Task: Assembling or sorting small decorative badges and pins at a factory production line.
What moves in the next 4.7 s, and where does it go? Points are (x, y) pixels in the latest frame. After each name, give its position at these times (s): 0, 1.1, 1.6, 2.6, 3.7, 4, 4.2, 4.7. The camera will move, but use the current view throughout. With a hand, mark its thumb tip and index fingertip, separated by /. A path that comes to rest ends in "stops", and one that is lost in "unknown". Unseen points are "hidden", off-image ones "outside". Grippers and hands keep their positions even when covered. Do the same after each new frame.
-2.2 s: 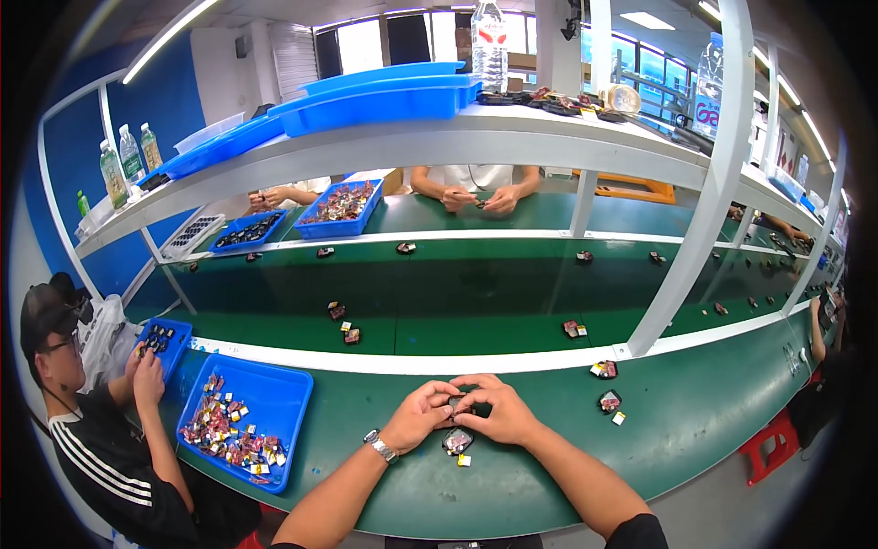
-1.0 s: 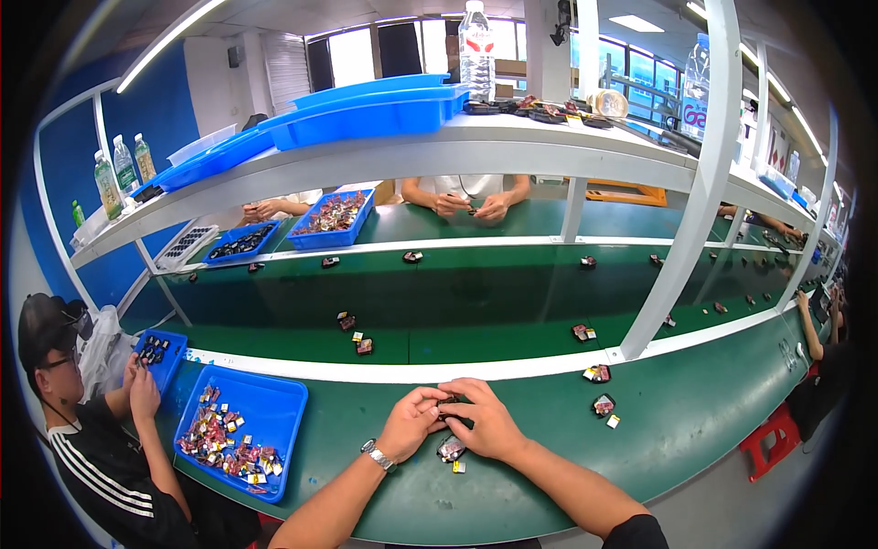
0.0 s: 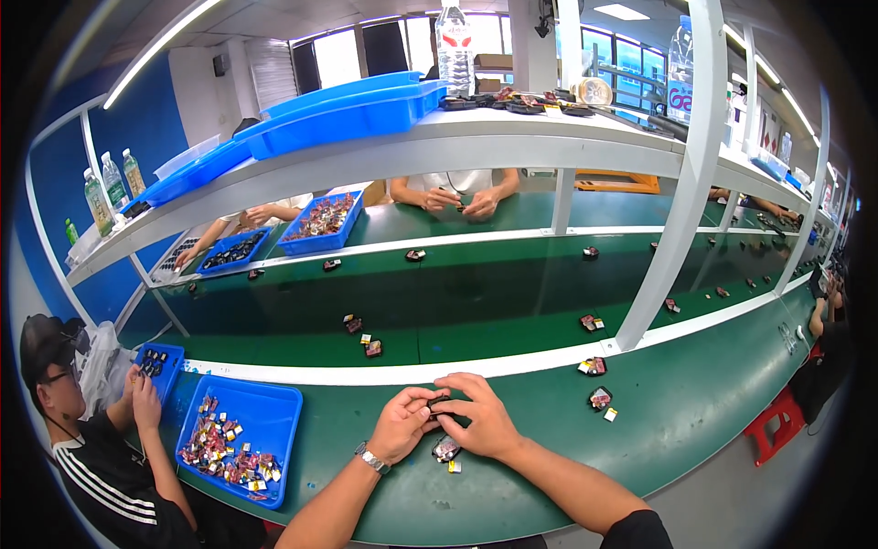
small black casing with red circuit board and battery: (442, 406) (437, 404) (440, 406) (438, 405) (497, 329) stops
small black casing with red circuit board and battery: (373, 347) (373, 347) (373, 347) (373, 347) (425, 344) (427, 388) (422, 427) (424, 414)
right hand: (445, 418)/(438, 407) (447, 413)/(443, 403) (446, 412)/(444, 404) (446, 412)/(442, 405) (437, 354)/(457, 329) (447, 393)/(450, 363) (458, 427)/(443, 392) (445, 413)/(449, 397)

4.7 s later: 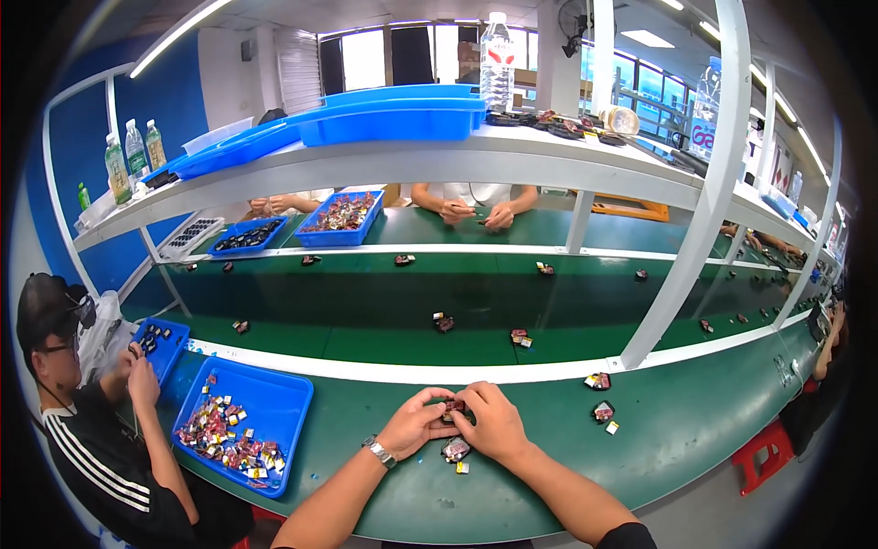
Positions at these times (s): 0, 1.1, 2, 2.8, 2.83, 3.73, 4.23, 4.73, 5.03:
small black casing with red circuit board and battery: (454, 409) (459, 399) (470, 399) (488, 402) (489, 402) (499, 394) (494, 389) (473, 391) (464, 389)

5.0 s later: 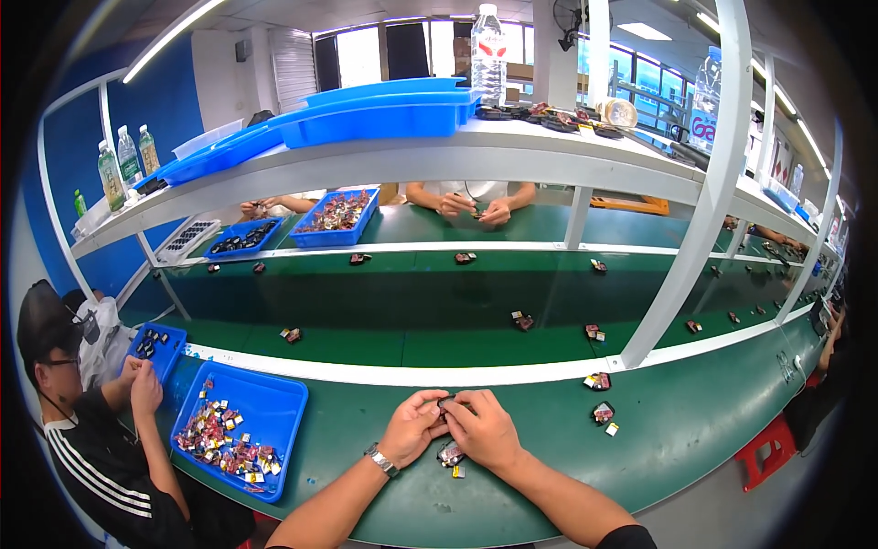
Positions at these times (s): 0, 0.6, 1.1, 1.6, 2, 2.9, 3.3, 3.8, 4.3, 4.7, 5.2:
small black casing with red circuit board and battery: (446, 406) (447, 408) (460, 402) (483, 338) (500, 337) stops
small black casing with red circuit board and battery: (524, 321) (524, 321) (524, 321) (524, 321) (553, 314) (442, 426) (449, 411) (448, 411) (463, 414) (474, 408) (479, 408)
left hand: (438, 410)/(443, 395) (439, 410)/(445, 396) (431, 409)/(436, 394) (424, 404)/(427, 390) (429, 405)/(435, 397) (442, 410)/(456, 400) stops
right hand: (453, 417)/(449, 407) (454, 416)/(453, 409) (443, 421)/(444, 405) (482, 339)/(493, 323) (541, 326)/(568, 310) (461, 436)/(448, 396) (460, 429)/(461, 419) (460, 429)/(460, 422) (459, 431)/(455, 422) (454, 427)/(451, 419) (456, 425)/(450, 415)

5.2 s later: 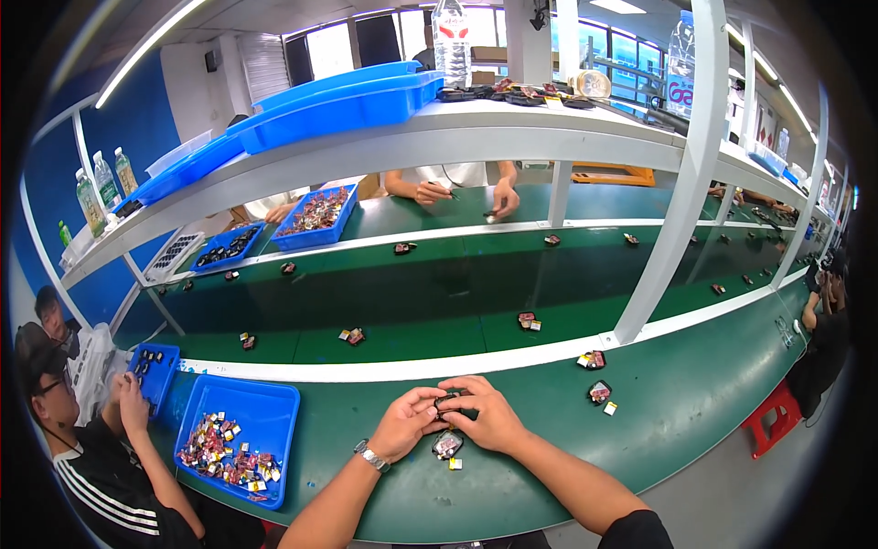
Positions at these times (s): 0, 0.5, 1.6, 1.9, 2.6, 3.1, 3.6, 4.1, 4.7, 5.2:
small black casing with red circuit board and battery: (447, 405) (444, 404) (437, 402) (437, 403) (434, 404) (441, 398) (502, 317) (563, 310) stops
small black casing with red circuit board and battery: (354, 336) (354, 336) (354, 336) (354, 336) (354, 336) (354, 336) (354, 336) (400, 331) (429, 350) (421, 446)
left hand: (435, 409)/(442, 395) (427, 409)/(432, 395) (431, 403)/(437, 389) (432, 406)/(437, 391) (434, 405)/(439, 392) (427, 403)/(433, 388) (401, 460)/(435, 458) outside (361, 370)/(389, 354) (435, 403)/(455, 401)
right hand: (449, 417)/(442, 407) (445, 418)/(440, 406) (449, 410)/(445, 400) (448, 413)/(443, 403) (450, 411)/(444, 403) (440, 414)/(437, 399) (498, 325)/(506, 307) (419, 348)/(438, 319) (441, 353)/(452, 336) (460, 433)/(442, 403)

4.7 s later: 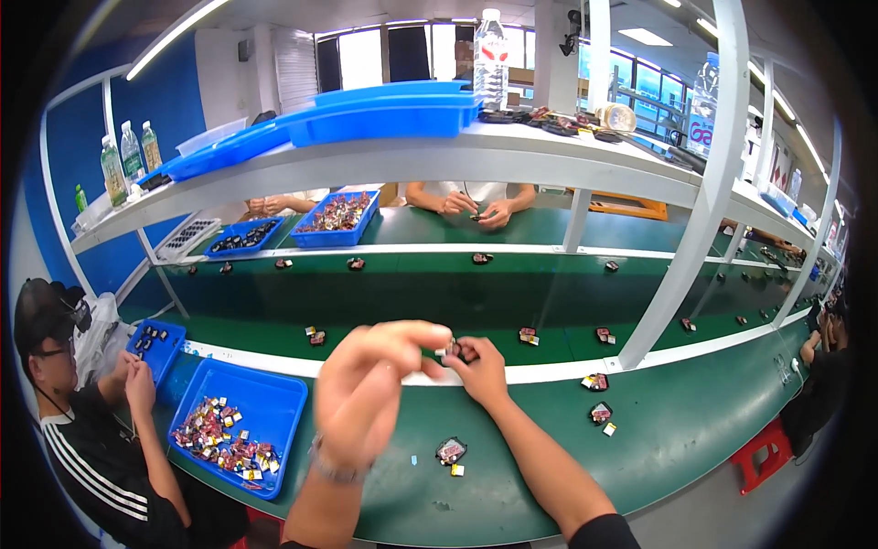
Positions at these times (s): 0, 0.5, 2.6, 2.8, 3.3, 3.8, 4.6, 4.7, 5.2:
small black casing with red circuit board and battery: (454, 351) (454, 438) (447, 414) (451, 413) (456, 407) (454, 407) (453, 405) (452, 401) (443, 402)
left hand: (386, 366)/(414, 352) (438, 409)/(457, 409) (436, 421)/(446, 406) (436, 420)/(445, 407) (431, 416)/(439, 403) stops
right hand: (445, 361)/(458, 346) (460, 441)/(445, 410) (450, 427)/(447, 420) (448, 429)/(443, 421) (443, 426)/(440, 416) (440, 426)/(433, 416) (439, 425)/(432, 411) (440, 424)/(434, 409) (444, 420)/(440, 409)

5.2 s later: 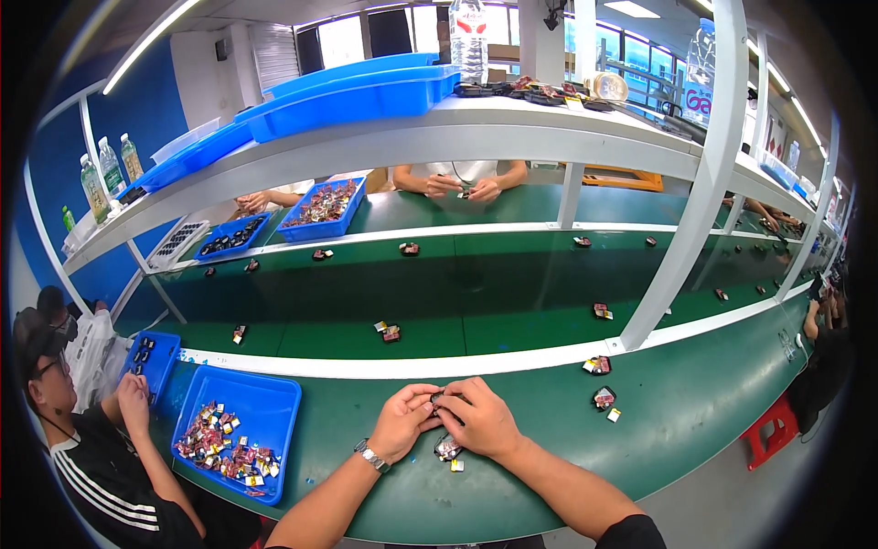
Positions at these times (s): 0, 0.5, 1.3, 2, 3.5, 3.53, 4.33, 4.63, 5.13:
small black casing with red circuit board and battery: (439, 401) (440, 402) (453, 374) (509, 322) stops
small black casing with red circuit board and battery: (391, 332) (391, 332) (391, 332) (397, 335) (410, 397) (412, 396) (431, 398) (436, 400) (452, 399)
left hand: (431, 403)/(436, 390) (432, 405)/(438, 392) (421, 394)/(423, 376) (425, 392)/(431, 385) (429, 404)/(439, 392) stops
right hand: (446, 413)/(442, 402) (447, 410)/(445, 402) (456, 377)/(457, 357) (421, 346)/(445, 318) (451, 411)/(445, 402) (451, 411)/(446, 403) (452, 415)/(449, 408) (451, 414)/(449, 407) (444, 418)/(440, 409)

